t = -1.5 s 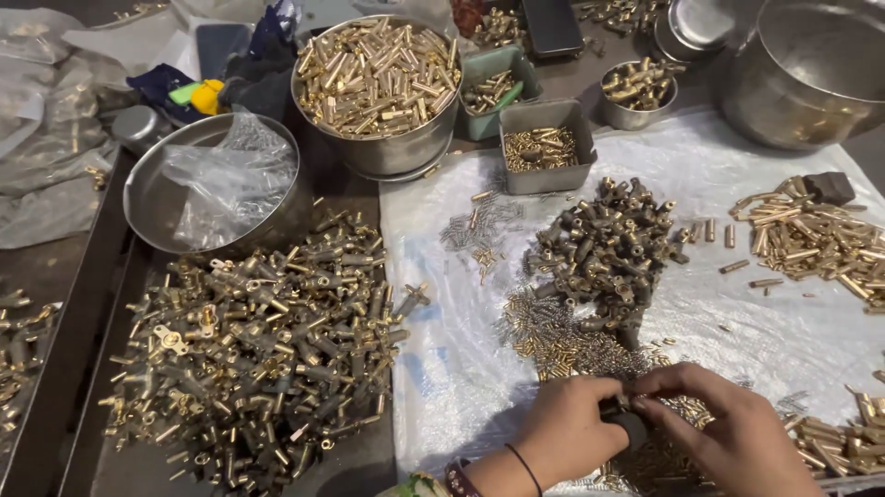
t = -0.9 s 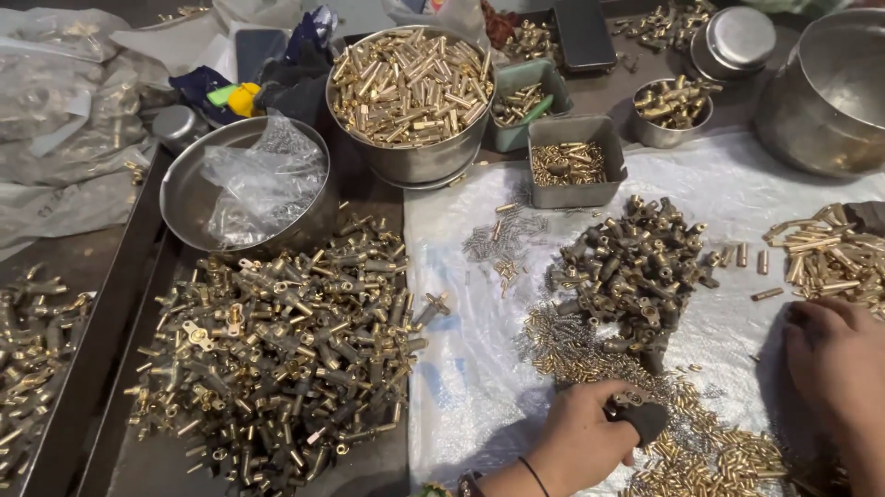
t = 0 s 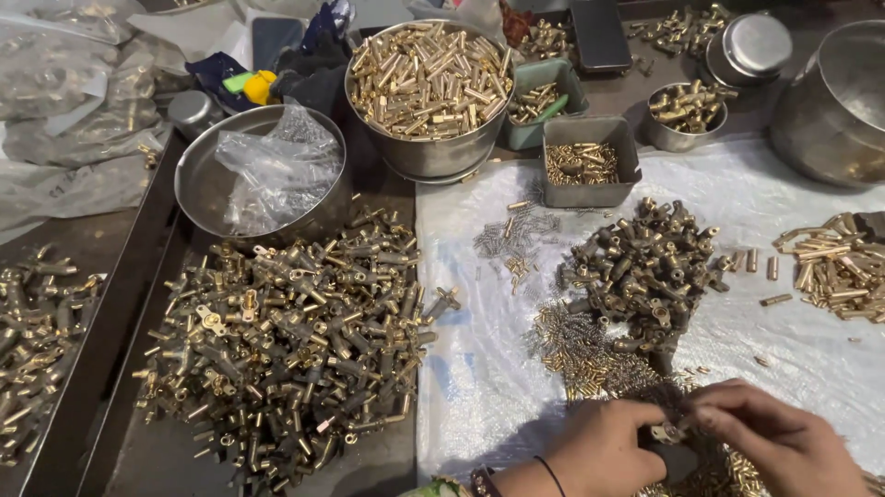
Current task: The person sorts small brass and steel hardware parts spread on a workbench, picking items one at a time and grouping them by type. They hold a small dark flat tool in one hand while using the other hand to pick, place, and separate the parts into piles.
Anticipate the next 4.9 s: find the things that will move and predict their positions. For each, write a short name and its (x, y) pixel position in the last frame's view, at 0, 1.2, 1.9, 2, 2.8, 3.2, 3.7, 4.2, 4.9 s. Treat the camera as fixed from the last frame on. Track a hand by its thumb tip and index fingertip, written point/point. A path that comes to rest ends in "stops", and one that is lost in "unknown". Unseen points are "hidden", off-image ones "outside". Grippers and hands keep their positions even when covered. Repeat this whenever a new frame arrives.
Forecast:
bunch of dark brass fittings: (666, 432) (658, 427) (645, 440) (644, 432) (636, 415) (637, 415) (621, 407) (635, 424) (647, 438)
left hand: (674, 466)/(674, 432) (672, 459)/(668, 451) (669, 409)/(663, 438) (659, 405)/(669, 426) (646, 382)/(654, 419) (645, 400)/(659, 412) (609, 378)/(632, 392) (644, 373)/(669, 409) (652, 382)/(695, 407)
right hand: (718, 410)/(710, 406) (693, 417)/(685, 410) (682, 444)/(683, 418) (692, 441)/(683, 411) (748, 383)/(743, 357) (727, 318)/(724, 304) (652, 409)/(652, 388) (670, 401)/(660, 390) (670, 420)/(656, 391)

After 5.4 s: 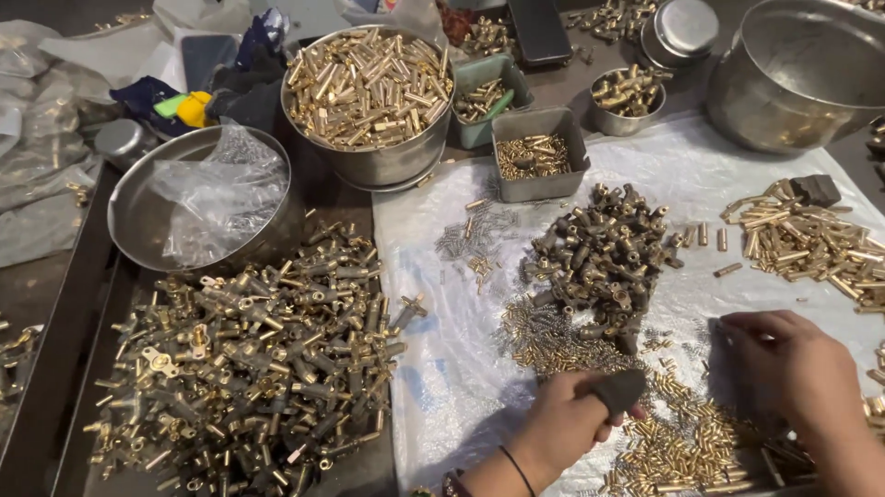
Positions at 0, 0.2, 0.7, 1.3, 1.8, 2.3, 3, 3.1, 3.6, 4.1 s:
bunch of dark brass fittings: (615, 416) (610, 410) (597, 396) (608, 422) (608, 410) (608, 385) (616, 394) (618, 396) (619, 390) (614, 383)
left hand: (624, 392)/(636, 408) (611, 406)/(635, 394) (588, 366)/(604, 388) (618, 380)/(629, 415) (610, 393)/(624, 385) (628, 410)/(618, 367) (635, 415)/(630, 399) (637, 420)/(637, 404) (625, 421)/(633, 398) (626, 406)/(634, 381)
right hand: (735, 340)/(734, 323) (729, 338)/(735, 327) (636, 410)/(629, 378) (637, 435)/(640, 418) (625, 349)/(634, 326) (639, 387)/(635, 361) (703, 333)/(706, 320) (703, 334)/(713, 325) (674, 373)/(665, 352) (717, 282)/(714, 261)

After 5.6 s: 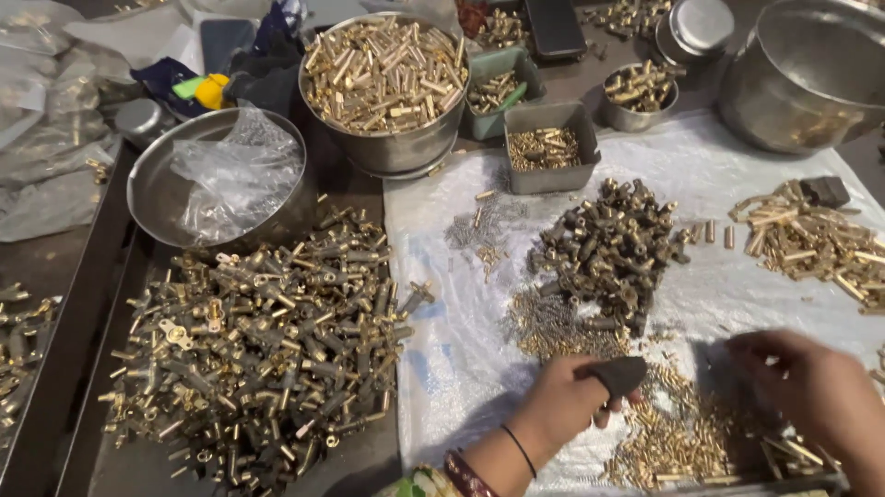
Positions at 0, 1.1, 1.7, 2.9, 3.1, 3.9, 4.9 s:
bunch of dark brass fittings: (606, 403) (591, 400) (615, 421) (609, 373) (611, 378) (608, 367) (620, 384)
left hand: (620, 383)/(638, 379) (580, 369)/(593, 376) (626, 383)/(637, 405) (631, 386)/(642, 377) (637, 397)/(648, 380) (630, 386)/(634, 379) (625, 411)/(642, 388)
right hand: (740, 353)/(741, 340) (630, 396)/(620, 365) (653, 355)/(649, 341) (719, 359)/(731, 350) (707, 360)/(721, 355) (704, 380)/(704, 363) (673, 374)/(670, 353)

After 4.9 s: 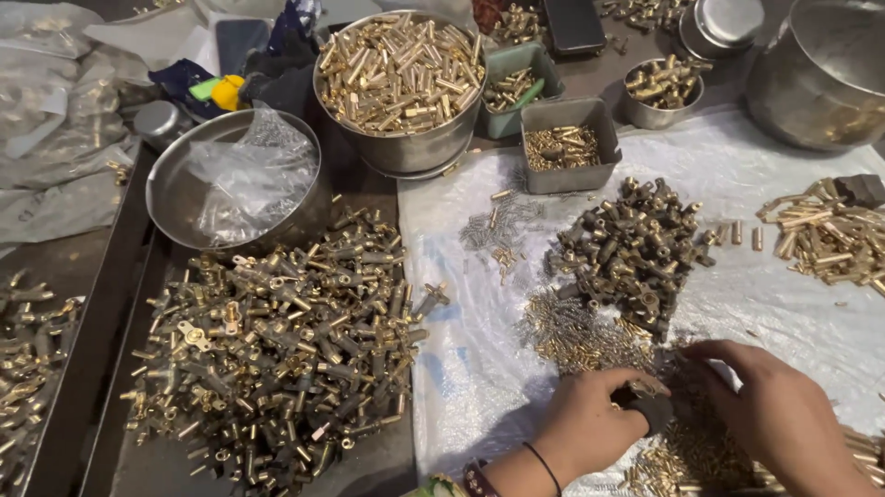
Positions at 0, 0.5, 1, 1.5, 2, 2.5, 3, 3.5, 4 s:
bunch of dark brass fittings: (639, 389) (638, 395) (627, 375) (623, 382) (639, 394) (622, 421) (613, 413) (618, 398) (611, 410)
left hand: (644, 417)/(662, 394) (648, 418)/(644, 395) (639, 399)/(657, 374) (646, 399)/(655, 386) (660, 421)/(655, 399) (637, 364)/(663, 395) (641, 373)/(656, 391) (628, 350)/(646, 388) (609, 367)/(619, 380)
right hand: (695, 379)/(692, 357) (676, 394)/(670, 376) outside (862, 356)/(863, 351) (683, 382)/(668, 372) (652, 398)/(654, 383) (793, 349)/(789, 330) (731, 349)/(731, 335) (654, 412)/(650, 374)

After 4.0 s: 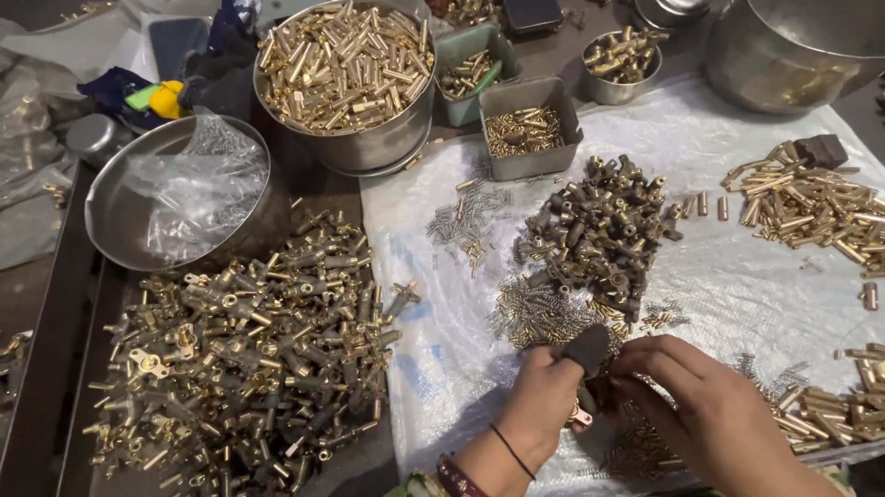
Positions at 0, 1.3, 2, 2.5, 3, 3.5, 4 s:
bunch of dark brass fittings: (588, 399) (589, 354) (618, 372) (601, 362) (601, 381) (612, 377) (613, 389)
left hand: (583, 355)/(594, 368) (607, 357)/(623, 352) (636, 388)/(648, 379) (630, 378)/(631, 366) (626, 389)/(623, 360) (625, 399)/(621, 371) (637, 413)/(646, 396)
right hand: (626, 399)/(619, 362) (680, 298)/(687, 286) (677, 316)/(683, 302) (666, 353)/(663, 332) (653, 391)/(628, 356) (690, 390)/(667, 347) (845, 298)/(855, 270)

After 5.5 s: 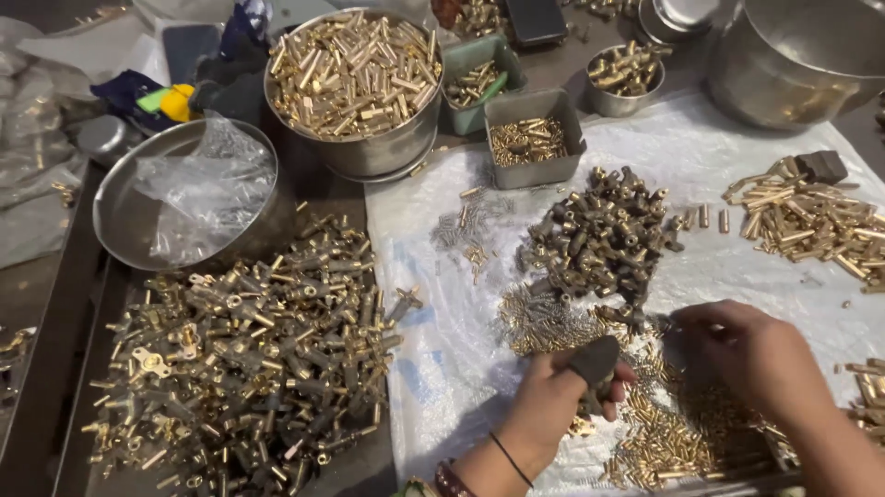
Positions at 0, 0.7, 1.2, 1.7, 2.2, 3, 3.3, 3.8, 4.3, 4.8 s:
bunch of dark brass fittings: (589, 400) (579, 391) (583, 400) (492, 349) hidden hidden hidden hidden hidden hidden
dark brass flanged fitting: hidden hidden hidden hidden hidden (552, 323) (515, 308) (599, 377) (597, 371) (606, 378)
left hand: (603, 349)/(626, 377) (580, 335)/(606, 366) (577, 357)/(594, 361) (497, 327)/(510, 304) (201, 318)/(147, 289) (566, 355)/(571, 311) (533, 332)/(532, 295) (613, 397)/(621, 370) (600, 401)/(629, 375) (603, 409)/(610, 371)
right hand: (689, 335)/(683, 315) (686, 344)/(686, 329) (619, 391)/(615, 366) (653, 381)/(656, 368) (667, 361)/(672, 349) (610, 352)/(609, 332) (590, 395)/(575, 366) (625, 379)/(616, 362) (846, 366)/(849, 349) (658, 381)/(646, 369)

